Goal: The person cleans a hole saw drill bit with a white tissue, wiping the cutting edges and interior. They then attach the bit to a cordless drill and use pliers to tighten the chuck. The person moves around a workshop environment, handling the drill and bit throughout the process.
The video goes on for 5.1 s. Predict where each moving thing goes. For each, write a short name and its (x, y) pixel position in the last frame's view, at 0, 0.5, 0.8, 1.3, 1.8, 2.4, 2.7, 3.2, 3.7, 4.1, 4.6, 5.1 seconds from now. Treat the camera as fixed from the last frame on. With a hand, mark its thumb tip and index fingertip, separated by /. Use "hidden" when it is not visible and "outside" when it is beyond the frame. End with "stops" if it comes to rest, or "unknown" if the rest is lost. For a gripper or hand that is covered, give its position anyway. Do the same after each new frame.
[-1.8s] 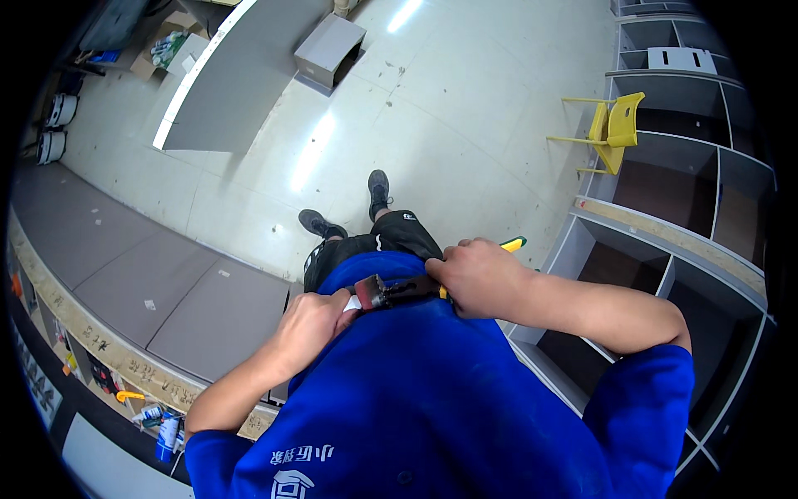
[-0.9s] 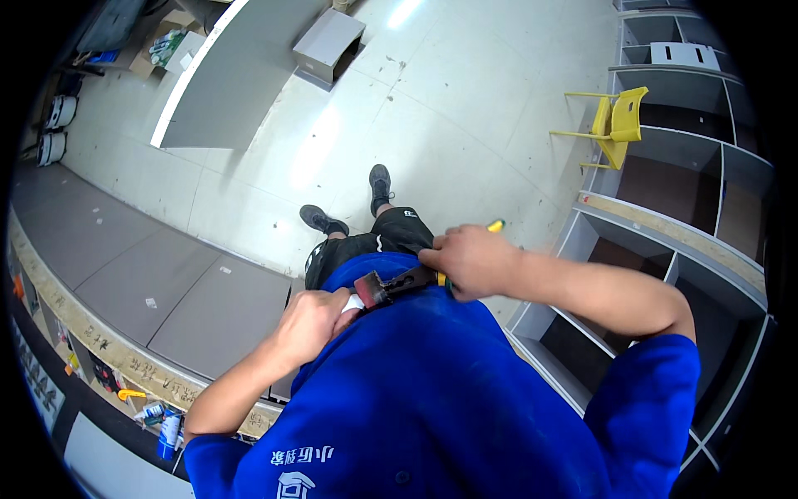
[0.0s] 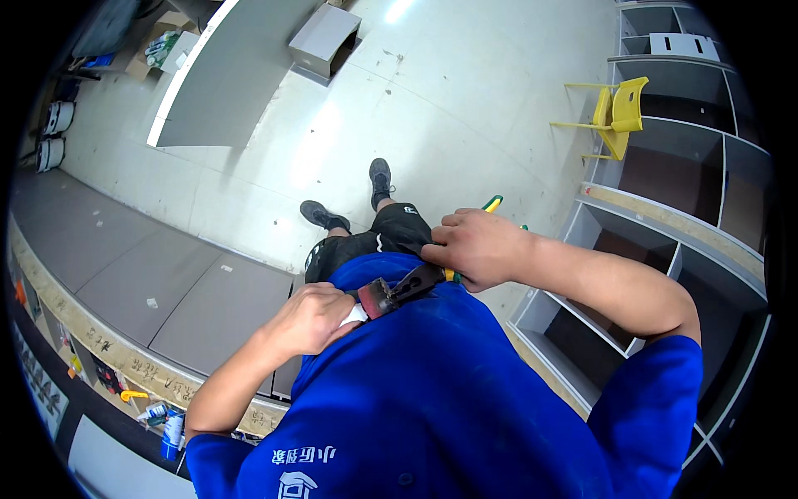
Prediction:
red hole saw bit: (375, 298) (363, 300) (369, 303) (464, 199) (413, 216) (393, 236) (444, 203) (518, 146) (447, 158) (404, 183) (477, 115) (566, 56)
pliers with yellow-green handles: (439, 273) (429, 293) (439, 289) (525, 195) (475, 214) (466, 229) (517, 202) (549, 144) (496, 131) (457, 152) (522, 109) (592, 76)
white tissue: (355, 314) (345, 316) (346, 320) (310, 289) (275, 250) (311, 233) (417, 190) (500, 138) (434, 172) (389, 196) (460, 124) hidden
left hand: (358, 326)/(343, 317) (354, 324)/(331, 326) (348, 331)/(332, 321) (316, 296)/(309, 300) (251, 243)/(307, 226) (305, 246)/(314, 206) (410, 201)/(424, 169) (498, 145)/(482, 129) (438, 167)/(435, 167) (406, 203)/(405, 212) (472, 133)/(464, 134) (561, 67)/(558, 66)
right hand: (462, 269)/(440, 255) (449, 292)/(436, 279) (455, 285)/(438, 271) (537, 194)/(525, 181) (490, 215)/(478, 202) (487, 234)/(471, 218) (535, 205)/(528, 188) (565, 148)/(561, 136) (520, 129)/(506, 115) (481, 149)/(467, 136) (538, 113)/(535, 103) (604, 88)/(598, 78)

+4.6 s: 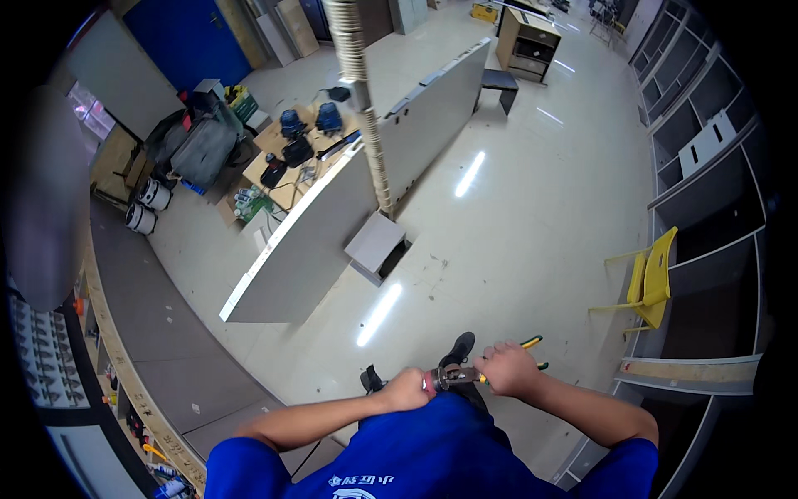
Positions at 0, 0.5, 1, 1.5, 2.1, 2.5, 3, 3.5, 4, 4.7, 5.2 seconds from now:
red hole saw bit: (435, 380) (544, 299) (578, 217) (606, 150) (636, 112) (647, 85) (640, 63) (633, 41) (624, 26) (615, 15) (610, 7)
pliers with yellow-green handles: (475, 374) (576, 307) (601, 239) (625, 165) (646, 123) (652, 91) (644, 67) (636, 43) (627, 29) (615, 16) (611, 7)
white tissue: (424, 384) hidden hidden hidden (608, 82) (617, 66) (607, 48) (599, 36) (596, 18) (591, 0) outside
left hand: (431, 393)/(426, 392) (538, 313)/(536, 312) (571, 221)/(569, 218) (601, 155)/(597, 156) (603, 82)/(605, 91) (616, 69)/(616, 73) (571, 71)/(571, 72) (600, 38)/(598, 39) (580, 32)/(575, 32) (592, 2)/(591, 2) (577, 8)/(573, 9)
right hand: (491, 376)/(488, 368) (589, 314)/(584, 305) (612, 247)/(602, 246) (631, 174)/(630, 166) (645, 123)/(644, 122) (650, 89)/(651, 90) (643, 66)/(643, 66) (633, 42)/(634, 42) (626, 28)/(627, 29) (612, 14)/(613, 15) (608, 6)/(608, 7)

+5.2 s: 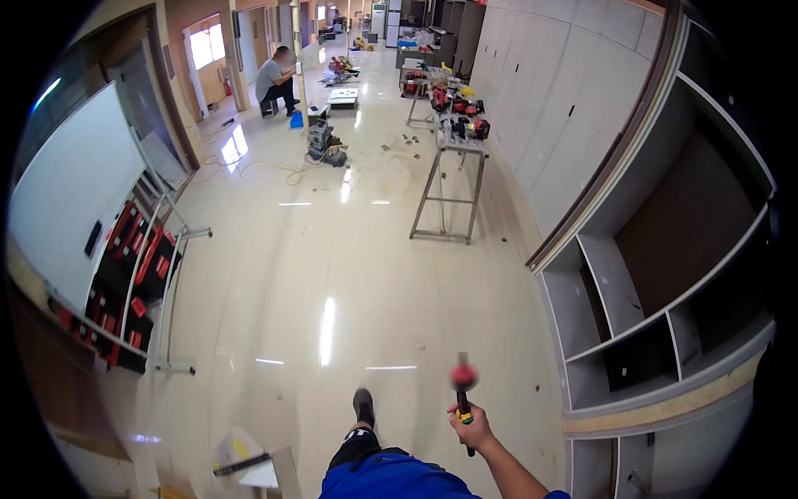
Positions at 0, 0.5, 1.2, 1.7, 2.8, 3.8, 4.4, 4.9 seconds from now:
red hole saw bit: (464, 375) (434, 198) (423, 109) (429, 97) (435, 94) (428, 81) (428, 74) (429, 67)
pliers with yellow-green handles: (465, 412) (429, 203) (416, 103) (423, 90) (429, 85) (434, 77) (434, 70) (436, 63)
white tissue: (313, 318) (325, 155) (350, 114) (419, 92) (435, 88) stops
red and black cordless drill with large battery: (458, 107) (458, 107) (458, 107) (458, 107) (434, 104) (420, 72) stops
left hand: outside (326, 163)/(327, 163) (347, 119)/(347, 120) (421, 93)/(419, 95) (438, 103)/(437, 105) (414, 78)/(420, 79) stops
right hand: (449, 416)/(449, 412) (423, 218)/(423, 217) (412, 114)/(414, 113) (420, 98)/(421, 98) (426, 91)/(428, 92) (431, 84)/(436, 83) (434, 77)/(436, 77) (437, 69)/(438, 68)

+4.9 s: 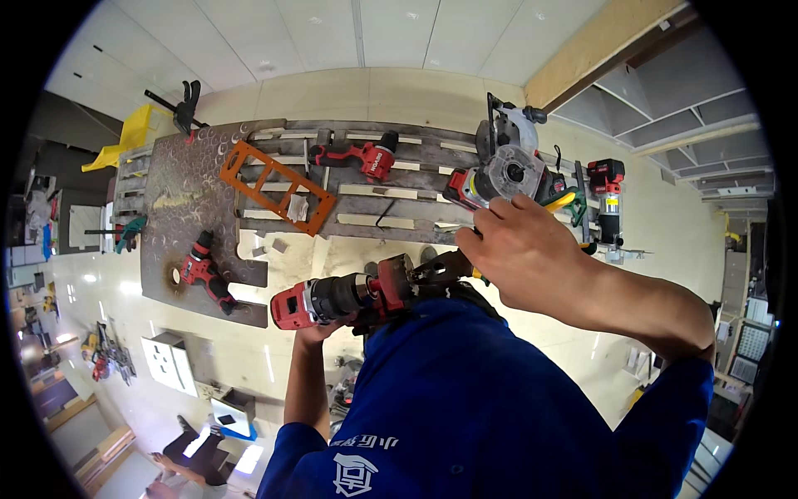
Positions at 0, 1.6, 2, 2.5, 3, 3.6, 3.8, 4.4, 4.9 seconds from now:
red hole saw bit: (394, 282) (335, 218) (317, 227) (331, 216) (369, 233) (388, 232) (403, 238) (397, 228) (373, 246)
pliers with yellow-green handles: (464, 263) (416, 226) (416, 206) (419, 213) (413, 217) (389, 232) stops
red and black cordless drill with large battery: (322, 303) (283, 251) (259, 267) (263, 269) (296, 288) (284, 335) (293, 337) (324, 330) (315, 338)
left hand: (355, 311)/(352, 291) (312, 268)/(328, 255) (295, 285)/(310, 267) (306, 284)/(321, 264) (342, 302)/(345, 277) (307, 289)/(327, 275) (296, 272)/(313, 273) (373, 323)/(366, 304) (365, 327)/(355, 313)
right hand: (505, 259)/(488, 247) (449, 235)/(434, 211) (431, 219)/(427, 197) (429, 230)/(426, 200) (381, 274)/(354, 206) (336, 320)/(291, 252) (343, 327)/(298, 279) (354, 303)/(321, 279) (347, 316)/(307, 283)

